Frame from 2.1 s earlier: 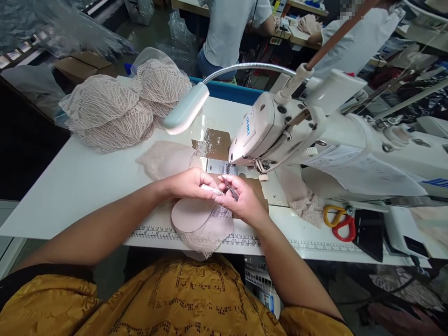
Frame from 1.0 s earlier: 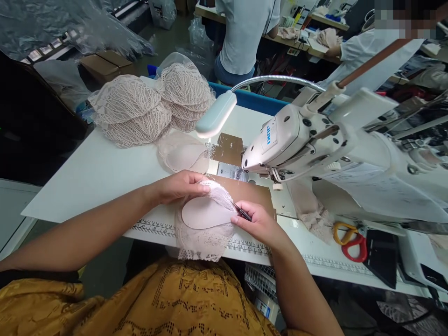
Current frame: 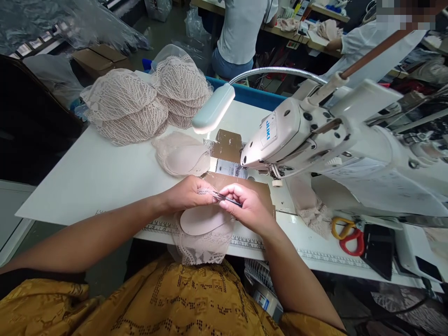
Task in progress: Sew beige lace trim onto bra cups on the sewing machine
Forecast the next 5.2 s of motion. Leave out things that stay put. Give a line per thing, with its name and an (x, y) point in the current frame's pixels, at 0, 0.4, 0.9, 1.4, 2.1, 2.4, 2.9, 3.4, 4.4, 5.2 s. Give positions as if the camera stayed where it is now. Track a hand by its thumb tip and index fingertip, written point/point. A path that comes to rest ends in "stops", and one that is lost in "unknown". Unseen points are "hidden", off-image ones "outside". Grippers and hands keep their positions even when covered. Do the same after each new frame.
beige lace bra cup: (204, 227) (204, 228) (210, 228) (234, 229) stops
beige lace bra cup: (182, 154) (182, 154) (183, 172) (183, 189) (184, 201) (188, 202) (189, 204) (192, 204) (191, 201) (190, 209)
metal thread snips: (228, 199) (226, 191) (207, 218) (226, 185) (229, 182) hidden hidden hidden hidden hidden
left hand: (219, 200)/(218, 204) (219, 204)/(218, 204) (198, 161)/(202, 152) (209, 167)/(204, 170) (213, 187)/(211, 189) (216, 187)/(214, 191) (218, 189)/(213, 192) (192, 188)/(192, 185) (216, 183)/(215, 184) (220, 190)/(212, 193)
right hand: (220, 202)/(220, 198) (222, 190)/(221, 189) (214, 216)/(211, 219) (213, 189)/(213, 177) (224, 183)/(220, 177) (223, 187)/(220, 181) (219, 186)/(219, 185) (216, 189)/(222, 198) (223, 185)/(219, 178) (215, 183)/(214, 183)

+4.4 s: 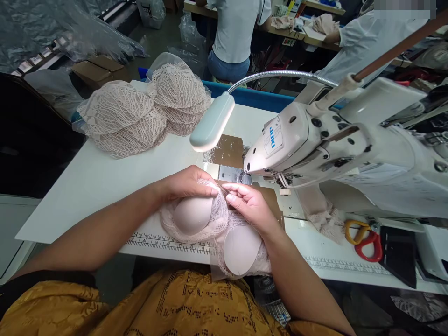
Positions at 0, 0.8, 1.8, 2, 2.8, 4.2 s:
beige lace bra cup: (242, 249) (242, 249) (138, 145) (125, 71) (173, 88) (173, 88)
beige lace bra cup: (194, 214) (194, 222) (96, 132) (79, 99) (115, 109) (115, 109)
metal thread snips: hidden hidden (190, 143) (183, 96) (321, 215) hidden
left hand: (219, 193)/(219, 194) (224, 201)/(216, 203) (73, 134)/(84, 119) (20, 45)/(36, 47) unknown
right hand: (226, 195)/(221, 187) (218, 194)/(217, 192) (173, 143)/(170, 141) (162, 92)/(154, 83) (320, 217)/(322, 210) (178, 259)/(178, 246)

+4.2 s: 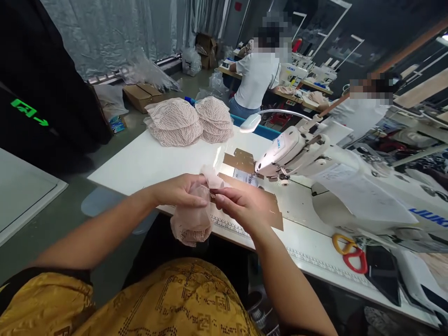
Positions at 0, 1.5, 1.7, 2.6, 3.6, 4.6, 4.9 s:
beige bra cup with loose lace: (193, 217) hidden (216, 228) (224, 250) (222, 235) (222, 227) (240, 219)
beige bra cup with loose lace: (209, 182) (179, 169) (172, 160) stops
left hand: (209, 204)/(217, 194) (193, 191)/(193, 171) (215, 241)/(233, 216) (212, 252)/(232, 216) (225, 206)/(201, 221) (226, 243)/(233, 221) (205, 253)/(199, 262)

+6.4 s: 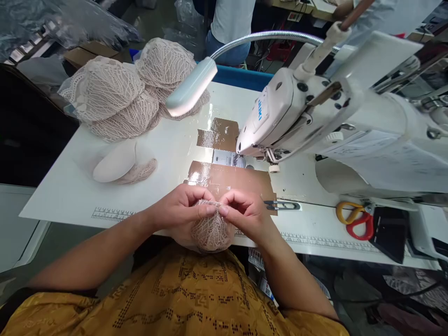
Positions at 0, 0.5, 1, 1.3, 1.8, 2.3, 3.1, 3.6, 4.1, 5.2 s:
beige bra cup with loose lace: (208, 227) (212, 192) (214, 173) (214, 168) (216, 160) (214, 155) (170, 174) (170, 174) (134, 174) (138, 171)
beige bra cup with loose lace: (123, 164) (123, 164) (123, 164) (123, 164) (123, 164) (123, 164) (110, 167) (184, 234) (287, 238) (184, 257)
left hand: (219, 210)/(214, 214) (191, 143)/(185, 152) (234, 181)/(226, 186) (231, 173)/(234, 171) (232, 168)/(237, 165) (228, 165)/(234, 156) (124, 175)/(125, 167) (170, 196)/(183, 190) (172, 217)/(171, 181) (176, 239)/(199, 207)
right hand: (217, 206)/(222, 212) (256, 194)/(251, 197) (241, 186)/(230, 185) (243, 181)/(232, 173) (244, 180)/(232, 169) (244, 180)/(232, 167) (239, 178)/(232, 171) (185, 229)/(184, 213) (230, 241)/(222, 240) (198, 261)/(195, 258)

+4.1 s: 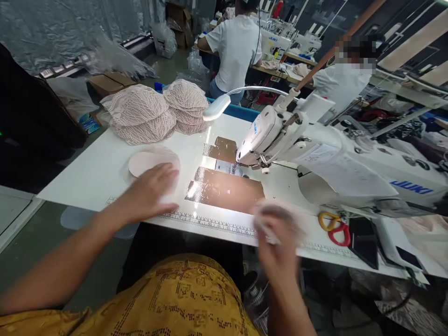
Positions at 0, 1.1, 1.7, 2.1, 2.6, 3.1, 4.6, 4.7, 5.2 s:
beige bra cup with loose lace: (279, 222) (195, 235) (209, 234) (201, 220) (202, 227) (202, 227) hidden hidden (214, 184)
left hand: (182, 208)/(184, 178) (193, 213)/(208, 197) (206, 222)/(209, 227) (202, 195)/(192, 208) (207, 212)/(192, 224) (204, 218)/(205, 209) (202, 145)/(196, 154) (220, 163)/(214, 171) (239, 182)/(229, 192)
right hand: (233, 227)/(226, 226) (210, 231)/(205, 234) (222, 208)/(215, 199) (233, 221)/(227, 221) (210, 214)/(211, 218) (208, 211)/(212, 215) (253, 190)/(248, 190) (251, 187)/(244, 187) (238, 189)/(231, 189)

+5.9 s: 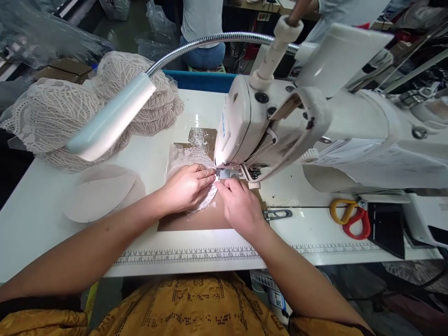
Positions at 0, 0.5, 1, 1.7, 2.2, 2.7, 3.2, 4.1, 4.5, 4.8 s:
beige bra cup with loose lace: (191, 177) (191, 174) (194, 205) (190, 228) (190, 220) (195, 217) (192, 202) (184, 201) stops
left hand: (211, 186)/(218, 179) (208, 182)/(215, 171) (192, 220)/(211, 221) (204, 201)/(192, 190) (199, 188)/(205, 183) (209, 197)/(216, 182) (202, 190)/(215, 179) (206, 207)/(208, 205) (208, 214)/(218, 207) (207, 213)/(217, 207)
right hand: (228, 193)/(215, 182) (229, 194)/(216, 182) (229, 196)/(215, 192) (221, 201)/(212, 200) (224, 200)/(216, 200) (229, 194)/(218, 188) (229, 193)/(217, 187) (230, 219)/(218, 215) (232, 221)/(217, 214) (235, 219)/(219, 212)

